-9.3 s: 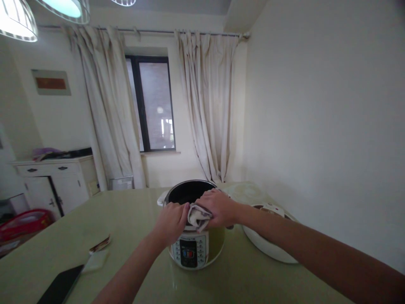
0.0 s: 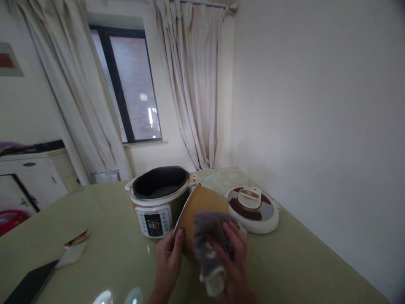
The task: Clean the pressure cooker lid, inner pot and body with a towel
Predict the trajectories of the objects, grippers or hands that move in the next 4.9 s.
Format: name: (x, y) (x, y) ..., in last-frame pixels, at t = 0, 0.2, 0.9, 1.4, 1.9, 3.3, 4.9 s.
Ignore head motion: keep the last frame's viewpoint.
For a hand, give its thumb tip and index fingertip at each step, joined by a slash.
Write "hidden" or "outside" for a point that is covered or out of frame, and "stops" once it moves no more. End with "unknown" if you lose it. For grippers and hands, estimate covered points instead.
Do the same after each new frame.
purple and cream patterned towel: (211, 245) (198, 226) (222, 202) (208, 208) (214, 197) (214, 227) (232, 222)
golden inner pot with black interior: (199, 216) (199, 210) (197, 230) (209, 233) (210, 222) (216, 209) (212, 188)
left hand: (183, 231)/(182, 246) (182, 232)/(184, 240) (176, 237)/(180, 250) (194, 214)/(198, 226) (196, 229)/(200, 227) (197, 235)/(201, 230) (185, 183)/(193, 182)
right hand: (210, 262)/(207, 239) (194, 250)/(192, 217) (218, 192)/(212, 197) (211, 226)/(204, 206) (214, 207)/(210, 190) (212, 251)/(209, 220) (240, 210)/(227, 200)

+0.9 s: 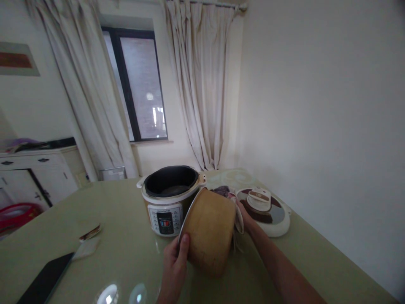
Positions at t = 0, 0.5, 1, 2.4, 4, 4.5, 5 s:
purple and cream patterned towel: (232, 204) (221, 209) (226, 198) (227, 229) (243, 225) (250, 197) (251, 204)
golden inner pot with black interior: (209, 231) (221, 234) (220, 224) (226, 211) (224, 190) (246, 225) (221, 204)
left hand: (189, 237)/(191, 250) (207, 215)/(210, 227) (208, 230)/(211, 228) (209, 236)/(211, 231) (197, 184)/(204, 183) (230, 213)/(230, 230) (201, 201)/(206, 203)
right hand: (228, 193)/(221, 198) (224, 227)/(216, 208) (226, 209)/(221, 192) (225, 253)/(222, 221) (252, 213)/(238, 202) (238, 193)/(237, 185) (247, 204)/(247, 191)

